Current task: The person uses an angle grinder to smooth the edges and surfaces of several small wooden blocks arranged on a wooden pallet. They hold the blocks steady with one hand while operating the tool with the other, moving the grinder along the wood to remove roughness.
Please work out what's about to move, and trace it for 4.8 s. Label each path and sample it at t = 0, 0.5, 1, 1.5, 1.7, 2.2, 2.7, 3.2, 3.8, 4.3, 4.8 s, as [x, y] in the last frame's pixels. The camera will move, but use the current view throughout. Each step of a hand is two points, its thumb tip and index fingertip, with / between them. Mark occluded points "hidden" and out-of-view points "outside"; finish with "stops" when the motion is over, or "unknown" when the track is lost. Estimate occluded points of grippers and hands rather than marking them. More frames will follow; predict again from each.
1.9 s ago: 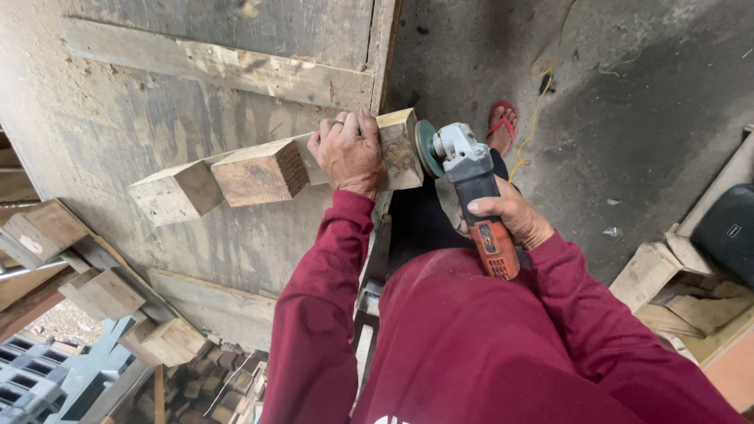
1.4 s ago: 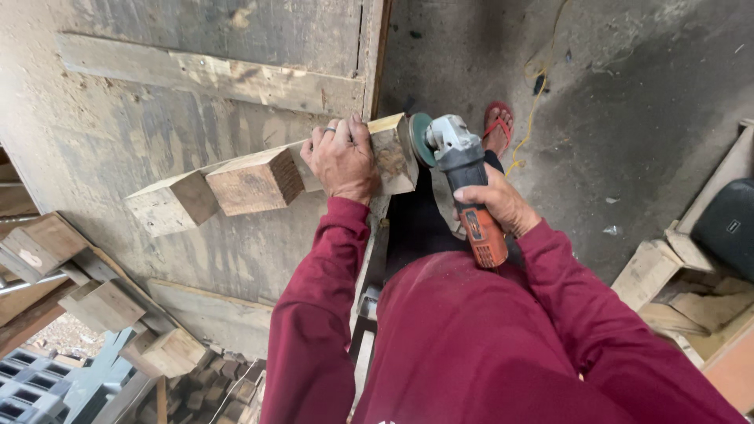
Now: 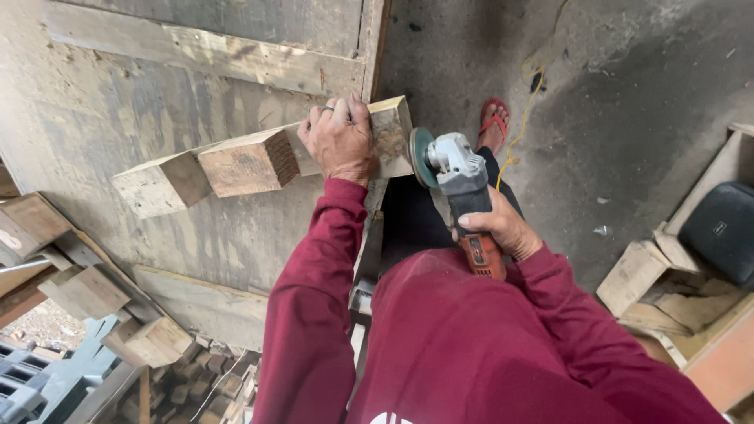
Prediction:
orange and black angle grinder: [468, 199] [469, 195] [466, 199] [470, 197] [470, 194] [468, 185] [467, 169] [465, 169] [463, 153] [466, 161] [465, 160]
right hand: [460, 216]/[448, 193] [459, 210]/[449, 182] [457, 212]/[445, 190] [462, 208]/[448, 189] [465, 204]/[454, 187] [462, 198]/[449, 181] [457, 180]/[449, 157] [456, 179]/[454, 162] [454, 167]/[450, 150] [459, 168]/[452, 158] [459, 172]/[452, 160]

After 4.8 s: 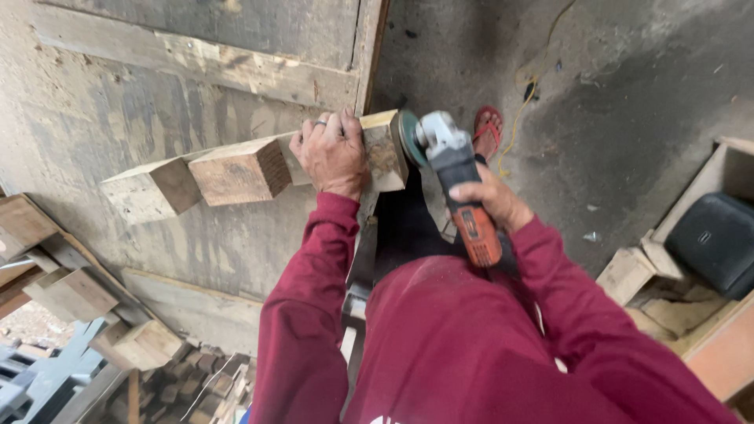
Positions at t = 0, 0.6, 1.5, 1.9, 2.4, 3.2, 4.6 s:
orange and black angle grinder: [457, 180] [461, 200] [458, 182] [464, 197] [468, 198] [464, 199] [468, 207]
right hand: [451, 192]/[445, 179] [459, 216]/[443, 194] [447, 193]/[442, 177] [455, 206]/[442, 183] [458, 210]/[449, 178] [455, 215]/[447, 189] [470, 214]/[455, 203]

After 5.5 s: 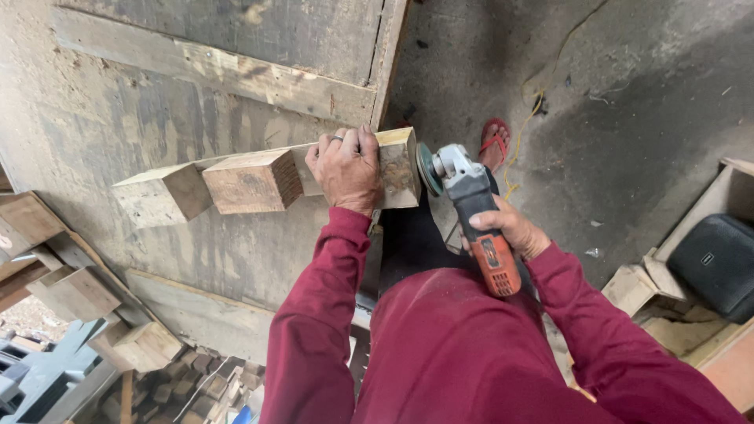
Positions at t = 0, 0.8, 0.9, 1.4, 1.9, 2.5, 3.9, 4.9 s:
orange and black angle grinder: [474, 210] [483, 230] [477, 230] [470, 192] [468, 189] [467, 199] [266, 189] [186, 190]
wooden plank with three blocks: [259, 180] [260, 184] [260, 183] [258, 180] [257, 182] [256, 186] [252, 182] [171, 211]
left hand: [366, 123]/[361, 137] [360, 128]/[359, 139] [361, 128]/[358, 139] [362, 128]/[358, 141] [361, 127]/[359, 142] [360, 127]/[358, 140] [266, 206]/[237, 154] [171, 204]/[145, 223]
right hand: [476, 214]/[463, 204] [480, 251]/[465, 224] [477, 251]/[460, 222] [462, 204]/[454, 189] [459, 199]/[451, 187] [463, 209]/[460, 192] [260, 218]/[268, 186] [181, 215]/[200, 192]

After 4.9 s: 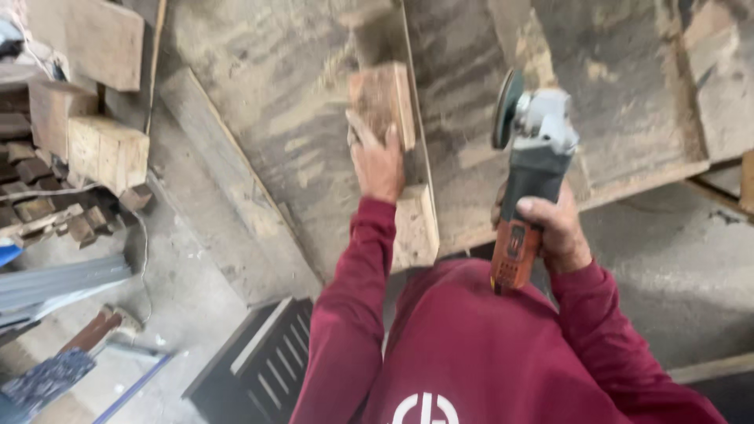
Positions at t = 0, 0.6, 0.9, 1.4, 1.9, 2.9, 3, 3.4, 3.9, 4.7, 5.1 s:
orange and black angle grinder: [534, 180] [525, 166] [557, 200] [660, 305] [619, 326] [593, 323] [587, 326] [581, 313] stops
wooden plank with three blocks: [384, 118] [385, 105] [397, 107] [507, 145] [548, 169] [545, 174] stops
left hand: [398, 116]/[341, 97] [386, 225]/[442, 206] [430, 227]/[463, 216] [539, 257]/[601, 214] [615, 221]/[593, 211] [611, 215]/[587, 210] [608, 212]/[581, 210] [611, 213]/[583, 208] [602, 210]/[577, 207] [610, 212]/[587, 206] [608, 211]/[584, 207]
right hand: [527, 201]/[512, 177] [513, 183]/[503, 173] [545, 212]/[540, 193] [655, 316]/[640, 283] [620, 339]/[605, 311] [595, 329]/[577, 308] [592, 332]/[574, 307] [584, 319]/[566, 301] [584, 317]/[568, 302] stops

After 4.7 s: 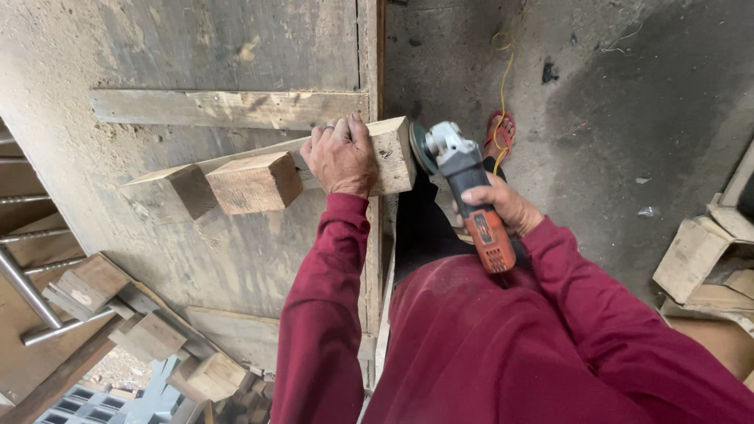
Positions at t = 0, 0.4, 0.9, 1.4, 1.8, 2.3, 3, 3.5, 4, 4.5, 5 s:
orange and black angle grinder: [468, 187] [467, 185] [464, 177] [463, 180] [467, 188] [469, 193] [465, 225] [468, 231] [469, 210] [465, 201] [473, 210]
right hand: [464, 191]/[455, 185] [462, 190]/[455, 184] [456, 185]/[453, 176] [460, 195]/[449, 179] [456, 199]/[449, 180] [461, 207]/[453, 179] [460, 243]/[448, 223] [463, 247]/[447, 221] [467, 225]/[453, 206] [458, 210]/[455, 196] [469, 221]/[463, 213]

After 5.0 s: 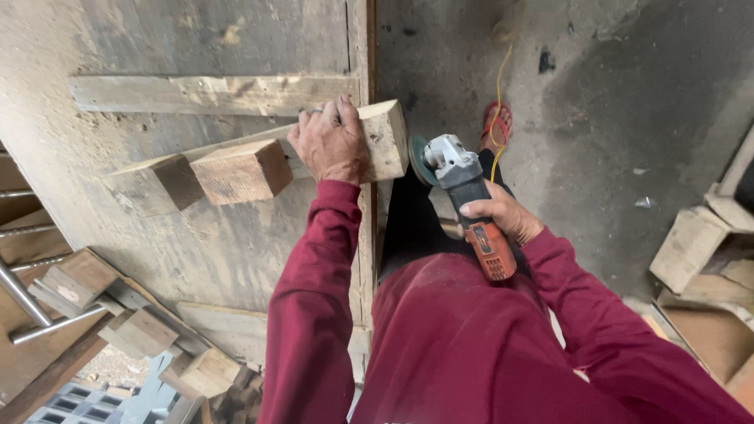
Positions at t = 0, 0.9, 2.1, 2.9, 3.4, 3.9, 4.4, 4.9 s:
orange and black angle grinder: [469, 198] [461, 165] [460, 169] [464, 197] [462, 184] [463, 194] [463, 208] [464, 200]
right hand: [464, 208]/[458, 201] [458, 177]/[450, 175] [457, 177]/[447, 172] [462, 212]/[447, 192] [455, 197]/[451, 173] [458, 211]/[446, 190] [458, 226]/[447, 203] [459, 217]/[450, 196]

